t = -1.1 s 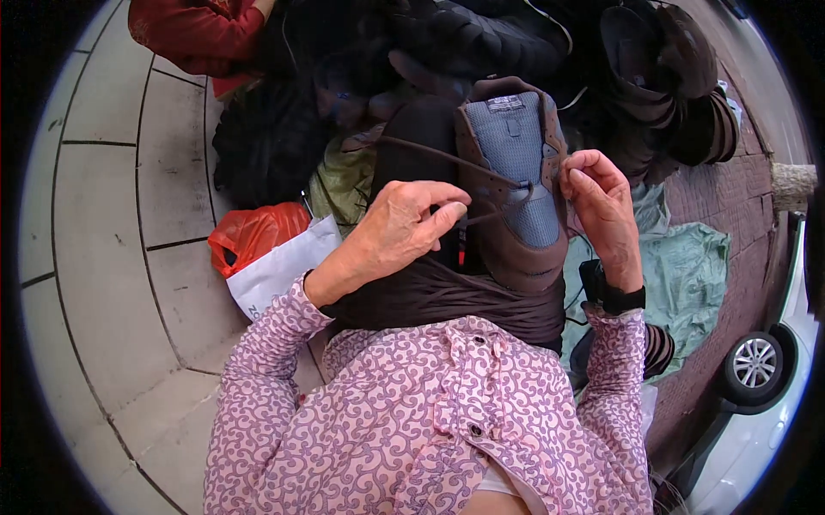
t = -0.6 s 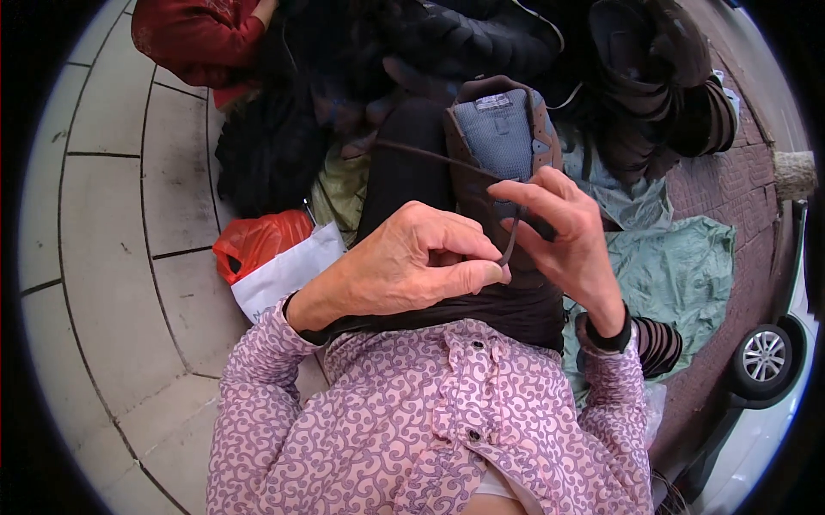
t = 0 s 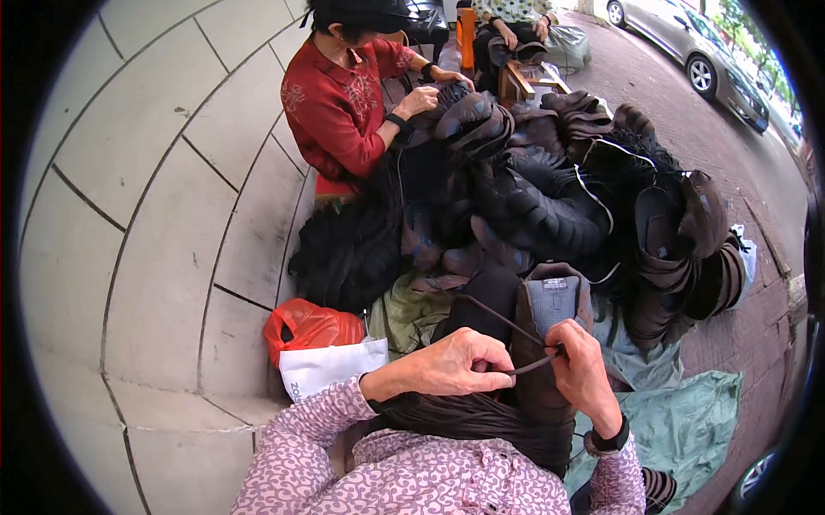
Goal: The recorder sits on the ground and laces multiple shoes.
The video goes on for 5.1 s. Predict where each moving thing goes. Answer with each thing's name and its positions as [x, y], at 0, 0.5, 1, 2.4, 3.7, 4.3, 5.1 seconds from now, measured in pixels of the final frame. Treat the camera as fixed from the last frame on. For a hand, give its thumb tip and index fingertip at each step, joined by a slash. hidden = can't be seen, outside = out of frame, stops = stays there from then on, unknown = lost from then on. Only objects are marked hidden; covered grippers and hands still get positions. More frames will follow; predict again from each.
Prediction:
dark brown shoelace: [531, 364] [567, 349] [711, 347] [556, 331] [548, 320] [537, 324] [520, 350]
left hand: [508, 383]/[511, 379] [522, 347]/[531, 344] [672, 396]/[687, 371] [504, 366]/[513, 361] [463, 345]/[467, 342] [430, 338]/[433, 339] [530, 321]/[537, 332]
right hand: [558, 352]/[557, 344] [603, 362]/[609, 340] [767, 332]/[775, 276] [619, 293]/[616, 273] [638, 283]/[637, 259] [642, 297]/[639, 269] [518, 371]/[514, 367]

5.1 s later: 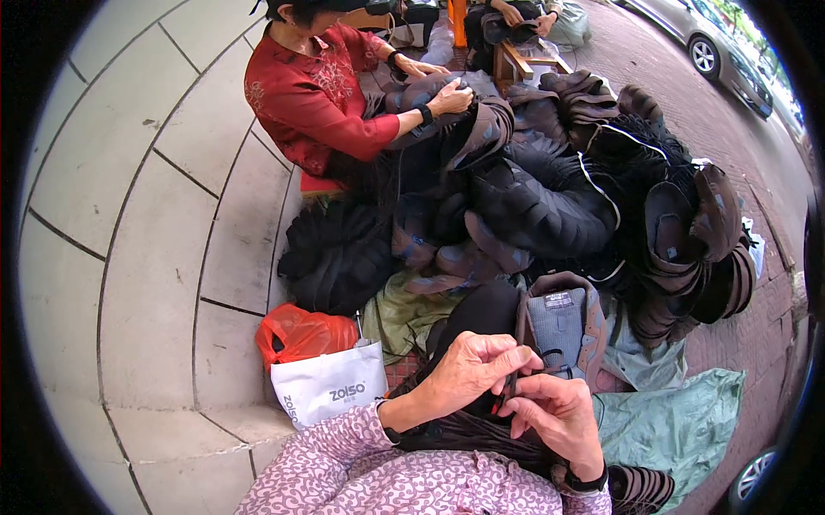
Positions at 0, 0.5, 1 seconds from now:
dark brown shoelace: [513, 381] [528, 369] [536, 379]
left hand: [525, 352]/[533, 360] [520, 355]/[526, 364] [514, 402]/[502, 405]
right hand: [511, 404]/[507, 399] [551, 375]/[546, 365] [568, 377]/[564, 366]

